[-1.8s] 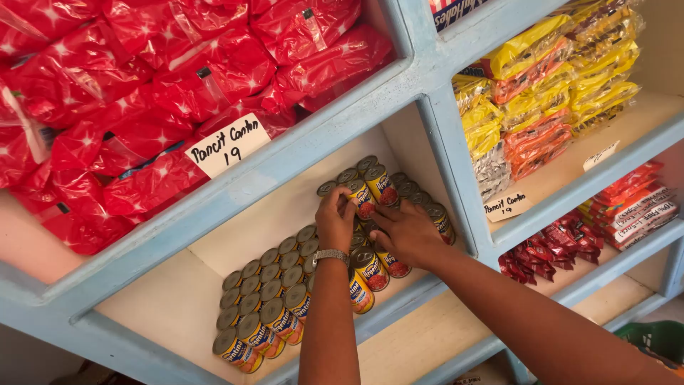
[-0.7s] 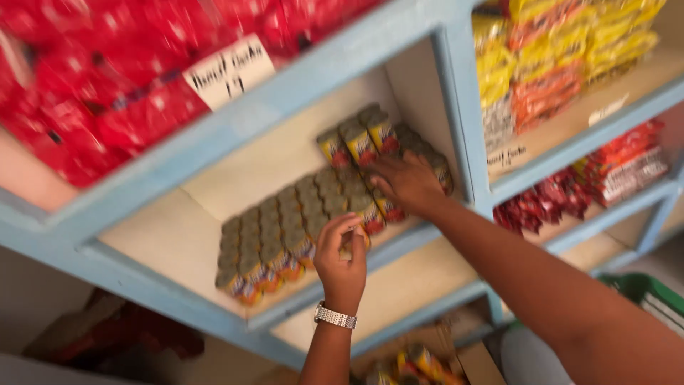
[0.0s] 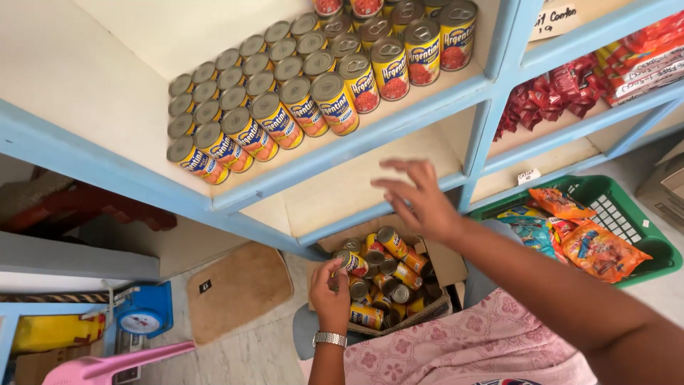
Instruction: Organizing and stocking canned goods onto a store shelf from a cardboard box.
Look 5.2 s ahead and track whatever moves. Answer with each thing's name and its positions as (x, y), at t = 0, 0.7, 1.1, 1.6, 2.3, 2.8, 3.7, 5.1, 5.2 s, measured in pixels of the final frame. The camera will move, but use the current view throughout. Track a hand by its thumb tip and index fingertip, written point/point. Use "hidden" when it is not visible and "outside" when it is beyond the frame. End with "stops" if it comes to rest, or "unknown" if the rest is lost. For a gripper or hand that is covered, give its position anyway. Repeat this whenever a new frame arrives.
yellow Argentina corned beef can: (374, 245) (374, 245) (374, 245) (374, 245) (371, 254) (374, 259) (391, 269) (390, 276) (389, 274)
left hand: (343, 271)/(341, 261) (350, 281)/(341, 263) (365, 270)/(363, 242) (375, 269)/(367, 252) (377, 272)/(371, 258) (382, 275)/(366, 251) (378, 280)/(370, 274) (378, 282)/(375, 278) (379, 281)/(376, 277)
right hand: (389, 195)/(375, 182) (400, 292)/(386, 273) (401, 305)/(385, 281) (399, 300)/(388, 272) (398, 300)/(389, 263) (400, 303)/(389, 267) (406, 282)/(402, 261) (405, 280)/(409, 278) (404, 280)/(409, 277)

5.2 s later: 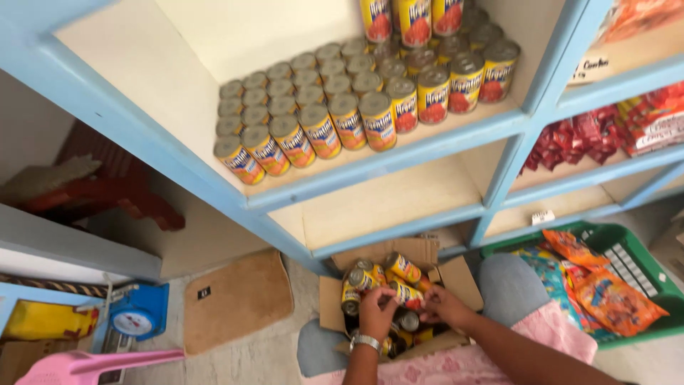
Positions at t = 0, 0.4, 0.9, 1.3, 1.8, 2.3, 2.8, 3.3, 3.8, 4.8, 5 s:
yellow Argentina corned beef can: (406, 295) (409, 299) (414, 300) (418, 284) (429, 261) (455, 205) (448, 121) (419, 79) (408, 65) (396, 53) (396, 52)
left hand: (398, 299)/(395, 295) (404, 307)/(399, 302) (409, 309)/(403, 305) (411, 296)/(407, 293) (424, 272)/(420, 267) (448, 216)/(440, 210) (438, 129)/(429, 119) (415, 77)/(407, 69) (399, 65)/(391, 56) (389, 50)/(384, 39) (388, 52)/(383, 40)
right hand: (422, 303)/(426, 300) (422, 307)/(424, 299) (423, 308)/(422, 293) (427, 299)/(425, 280) (438, 277)/(436, 256) (457, 227)/(467, 199) (461, 165)/(468, 128) (443, 120)/(432, 88) (418, 119)/(416, 84) (403, 110)/(400, 83) (402, 110)/(401, 83)

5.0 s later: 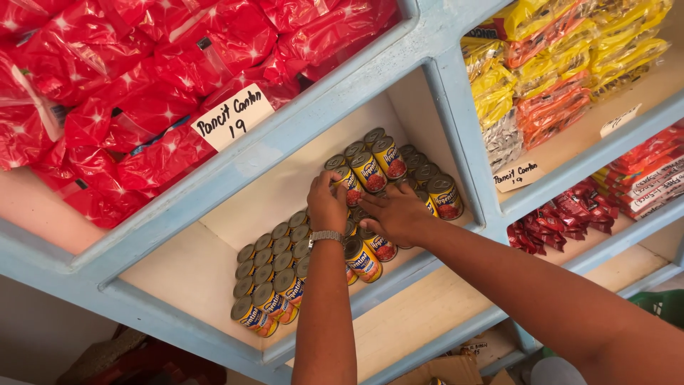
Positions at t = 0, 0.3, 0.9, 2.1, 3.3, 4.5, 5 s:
left hand: (344, 184)/(338, 177) (344, 183)/(338, 177) (337, 220)/(331, 210) outside outside/(372, 355) outside/(429, 383) outside
right hand: (364, 224)/(361, 202) (363, 224)/(361, 201) (374, 224)/(362, 211) outside outside outside/(437, 371) outside/(440, 379)

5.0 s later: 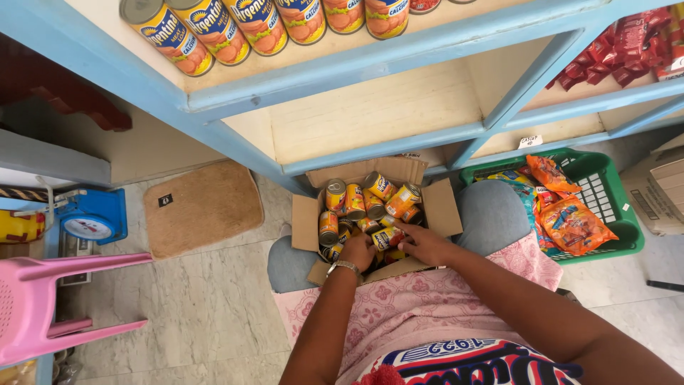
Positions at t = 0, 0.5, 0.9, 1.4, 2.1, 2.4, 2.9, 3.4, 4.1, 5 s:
yellow Argentina corned beef can: (387, 237) (385, 229) (382, 223) (382, 224) (382, 226) (383, 228) (382, 236) (389, 239) (404, 210) (458, 147)
left hand: (376, 249)/(372, 244) (374, 235)/(365, 230) (374, 238)/(366, 216) (371, 234)/(368, 218) (377, 235)/(372, 224) (376, 236)/(373, 224) (379, 240)/(378, 235) (384, 242)/(381, 236) (397, 216)/(394, 209) (448, 158)/(441, 145)
right hand: (400, 247)/(393, 221) (404, 236)/(396, 217) (406, 229)/(397, 219) (408, 230)/(397, 226) (406, 230)/(395, 225) (408, 233)/(396, 228) (405, 241)/(395, 238) (411, 246)/(400, 238) (426, 231)/(413, 211) (467, 180)/(460, 148)

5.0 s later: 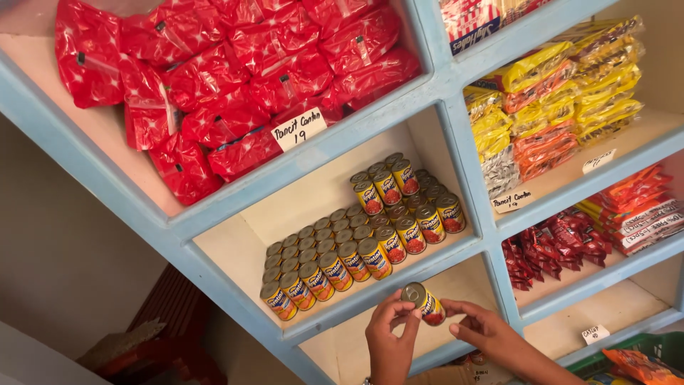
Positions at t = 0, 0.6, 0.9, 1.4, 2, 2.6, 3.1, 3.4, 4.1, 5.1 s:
yellow Argentina corned beef can: (424, 304) (418, 236) (421, 213) (421, 197) (422, 188) (425, 182) (412, 178) stops
left hand: (418, 311)/(412, 304) (413, 246)/(405, 241) (416, 219)/(408, 216) (420, 197)/(414, 193) (420, 188)/(414, 182) (420, 181)/(415, 175) (420, 231)/(415, 220) (422, 337)/(421, 327) outside outside
right hand: (449, 327)/(441, 307) (439, 264)/(437, 231) (435, 243)/(438, 206) (429, 236)/(426, 201) (419, 233)/(430, 201) (419, 231)/(425, 201) (425, 233)/(423, 209) (418, 233)/(416, 212) (447, 354)/(431, 336) outside/(446, 376)

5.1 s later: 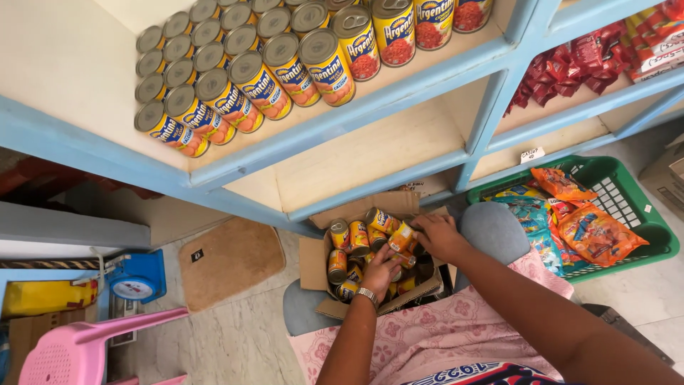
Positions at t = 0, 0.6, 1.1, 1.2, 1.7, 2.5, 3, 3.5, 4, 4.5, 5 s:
yellow Argentina corned beef can: (401, 237) (401, 246) (398, 246) (397, 246) (396, 247) (397, 252) (407, 258) (407, 255) (406, 249) (411, 220) (435, 146)
left hand: (395, 260)/(388, 243) (395, 260)/(395, 256) (386, 258)/(387, 255) (383, 257)/(385, 254) (386, 256)/(388, 256) (388, 263)/(388, 259) (401, 263)/(393, 251) (402, 258)/(391, 242) (404, 253)/(391, 233) (403, 221)/(387, 196) (416, 160)/(391, 130)
right hand: (416, 235)/(414, 224) (414, 239)/(414, 233) (411, 249)/(415, 241) (410, 249)/(414, 240) (412, 252)/(403, 231) (415, 252)/(414, 242) (419, 249)/(418, 242) (419, 250)/(420, 244) (422, 243)/(421, 235) (427, 205)/(422, 194) (439, 135)/(438, 121)

